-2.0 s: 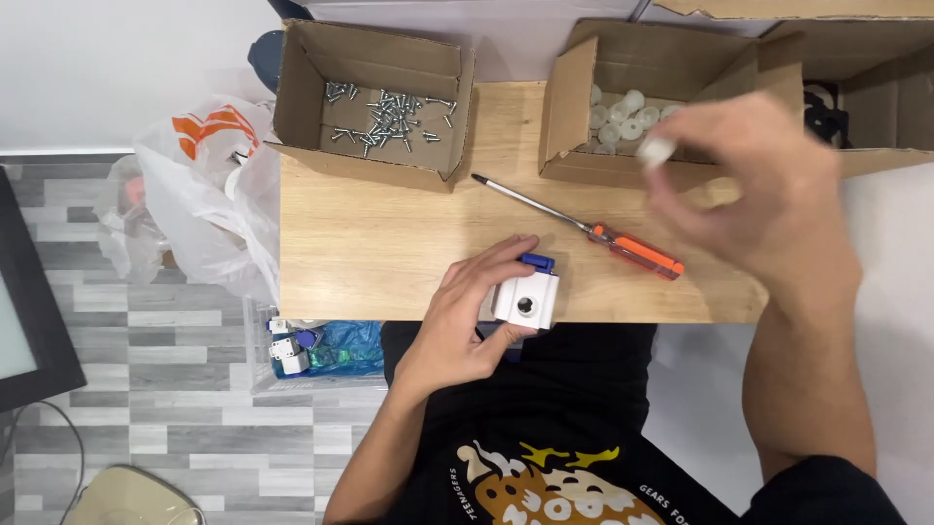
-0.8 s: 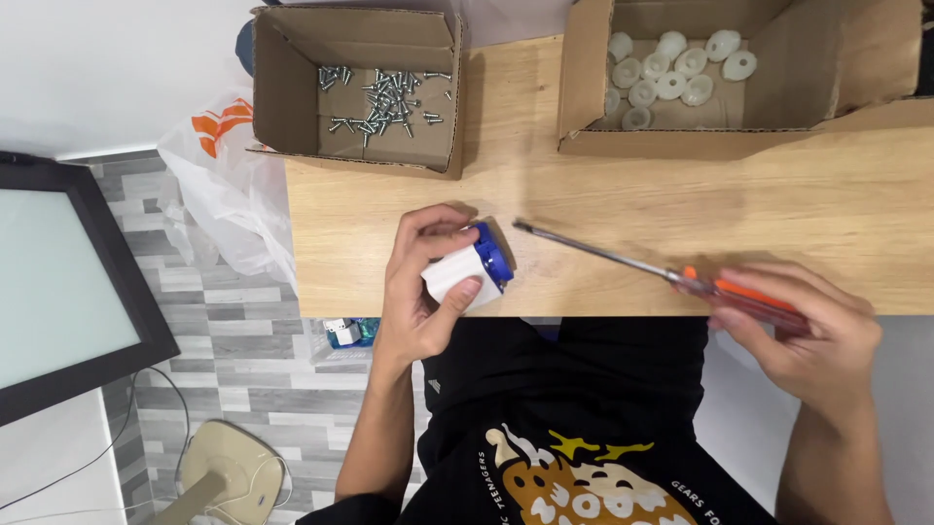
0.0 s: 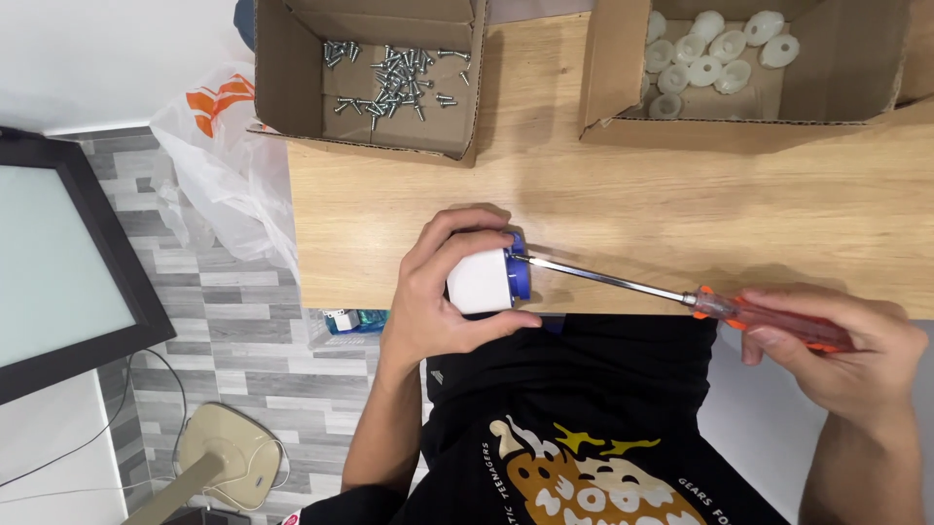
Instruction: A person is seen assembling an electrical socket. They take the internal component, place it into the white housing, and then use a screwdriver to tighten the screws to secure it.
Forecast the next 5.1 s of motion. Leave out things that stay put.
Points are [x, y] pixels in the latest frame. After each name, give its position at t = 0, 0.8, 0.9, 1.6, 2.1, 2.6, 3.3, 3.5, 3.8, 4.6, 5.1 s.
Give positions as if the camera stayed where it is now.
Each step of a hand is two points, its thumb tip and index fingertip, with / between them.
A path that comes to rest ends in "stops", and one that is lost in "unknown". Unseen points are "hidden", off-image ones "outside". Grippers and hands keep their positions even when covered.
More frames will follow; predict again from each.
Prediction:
orange-handled screwdriver: [686, 299] [698, 296] [701, 298] [705, 300] [693, 301] [687, 297] [693, 289] [694, 297] [704, 293] [700, 293] [696, 293]
left hand: [544, 323]/[513, 239] [532, 303]/[518, 251] [531, 302]/[518, 254] [531, 306]/[521, 265] stops
right hand: [753, 333]/[760, 294] [782, 324]/[769, 282] [784, 325]/[769, 282] [796, 317]/[766, 285] [769, 309]/[740, 285] [776, 301]/[743, 266] [765, 345]/[802, 241] [785, 298]/[751, 286] [767, 327]/[781, 294] [758, 322]/[775, 336] [776, 310]/[763, 276]

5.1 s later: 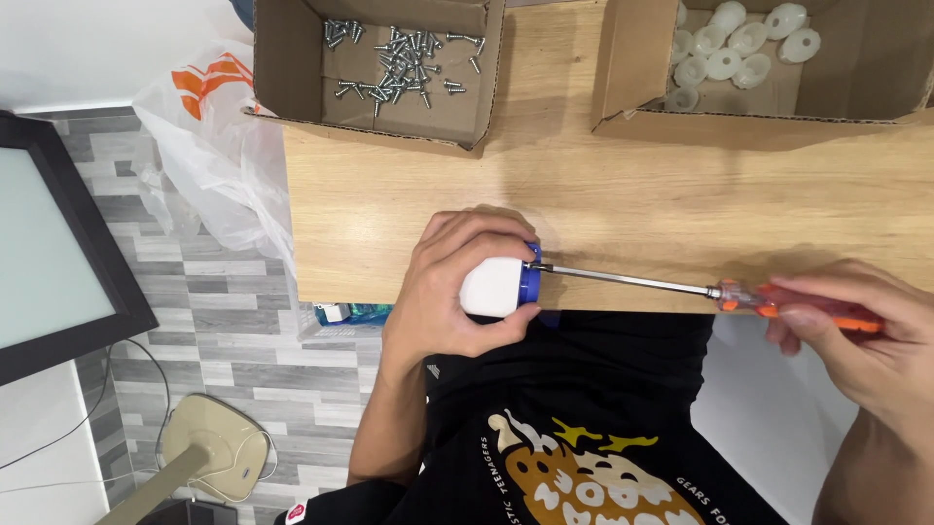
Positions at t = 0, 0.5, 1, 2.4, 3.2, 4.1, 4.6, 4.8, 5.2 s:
orange-handled screwdriver: [709, 292] [710, 292] [716, 289] [721, 290] [699, 305] [719, 310] [699, 332] stops
left hand: [542, 306]/[532, 259] [544, 307]/[534, 260] [542, 306]/[535, 261] [541, 306]/[535, 261] [526, 320]/[521, 262] [494, 268]/[481, 227] [544, 314]/[538, 263] [543, 312]/[536, 267] [535, 318]/[534, 274]
right hand: [788, 309]/[777, 275] [774, 347]/[788, 255] [779, 321]/[799, 293] [787, 329]/[795, 317] [790, 336]/[770, 303] [801, 337]/[794, 313] [775, 359]/[778, 327] [773, 358]/[773, 326] [783, 340]/[761, 317]

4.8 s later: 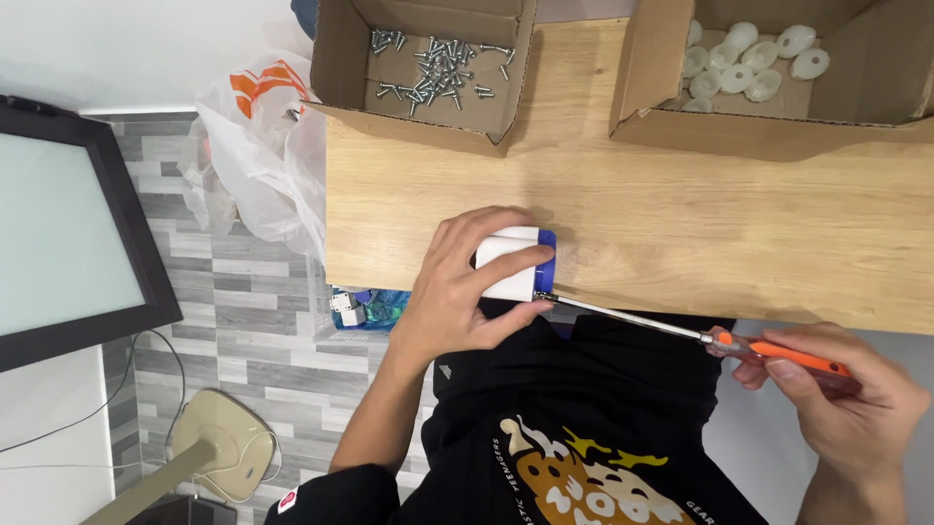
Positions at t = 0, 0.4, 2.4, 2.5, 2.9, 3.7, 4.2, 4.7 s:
white and blue electrical socket: [515, 264] [512, 268] hidden hidden [499, 291] [510, 300] stops
orange-handled screwdriver: [702, 337] [704, 334] hidden hidden [757, 242] [721, 308] stops
right hand: [778, 364]/[778, 332] [788, 347]/[766, 324] unknown

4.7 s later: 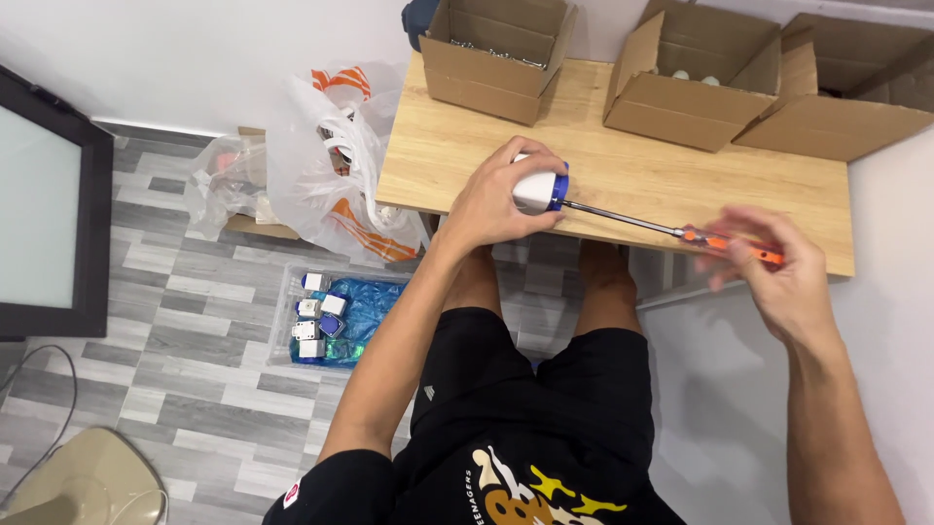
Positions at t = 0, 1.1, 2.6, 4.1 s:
white and blue electrical socket: [540, 188] [542, 183] [555, 160] [575, 152]
orange-handled screwdriver: [676, 232] [676, 223] [697, 189] [695, 188]
left hand: [560, 217]/[563, 175] [561, 212]/[568, 174] [574, 193]/[582, 145] [580, 166]/[584, 163]
right hand: [732, 239]/[719, 231] [713, 248]/[722, 225] [724, 207]/[737, 183] [753, 202]/[766, 184]

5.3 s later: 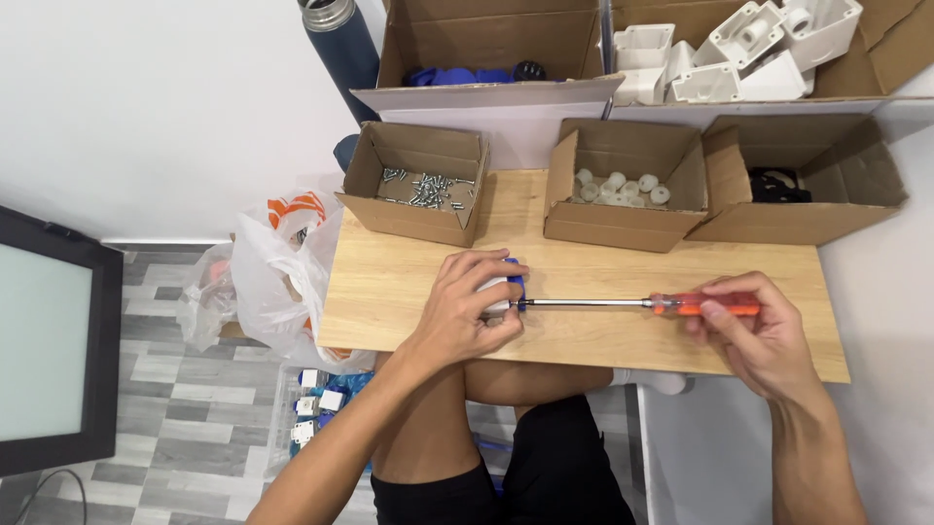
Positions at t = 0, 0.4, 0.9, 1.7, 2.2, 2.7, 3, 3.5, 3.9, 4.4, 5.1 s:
white and blue electrical socket: [502, 290] [504, 289] [511, 295] [500, 303] [504, 301] [539, 287] [574, 277] [588, 269] [581, 277] stops
orange-handled screwdriver: [642, 302] [644, 305] [653, 299] [651, 273] [655, 275] [681, 275] [679, 309] [738, 313] [743, 359] [730, 352] [740, 349]
left hand: [514, 304]/[518, 298] [517, 305]/[520, 298] [532, 311]/[531, 303] [455, 208]/[451, 194] [500, 281]/[495, 246] [569, 316]/[577, 262] [608, 282]/[620, 245] [615, 261]/[625, 252] [599, 298]/[624, 256] [600, 295]/[624, 257] [596, 291]/[614, 262]
right hand: [710, 311]/[708, 300] [705, 308]/[693, 290] [720, 307]/[714, 295] [712, 275]/[708, 271] [724, 278]/[722, 270] [763, 276]/[765, 268] [771, 304]/[768, 298] [830, 332]/[825, 327] [839, 382]/[839, 381] [820, 374]/[822, 374] [835, 369]/[837, 372]

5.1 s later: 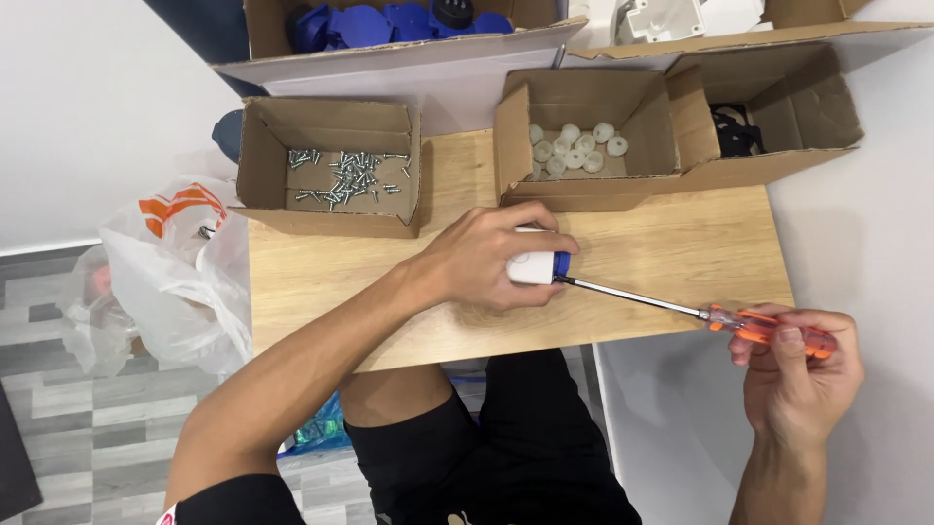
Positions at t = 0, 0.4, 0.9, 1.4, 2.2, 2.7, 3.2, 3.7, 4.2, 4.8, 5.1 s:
white and blue electrical socket: [539, 262] [538, 262] [527, 259] outside outside outside outside outside outside outside outside
orange-handled screwdriver: [698, 312] [699, 306] [710, 283] outside outside outside outside outside outside outside outside
right hand: [787, 326]/[786, 326] [786, 310]/[780, 317] [791, 296]/[792, 279] outside outside [769, 4]/outside outside outside outside outside [672, 4]/outside

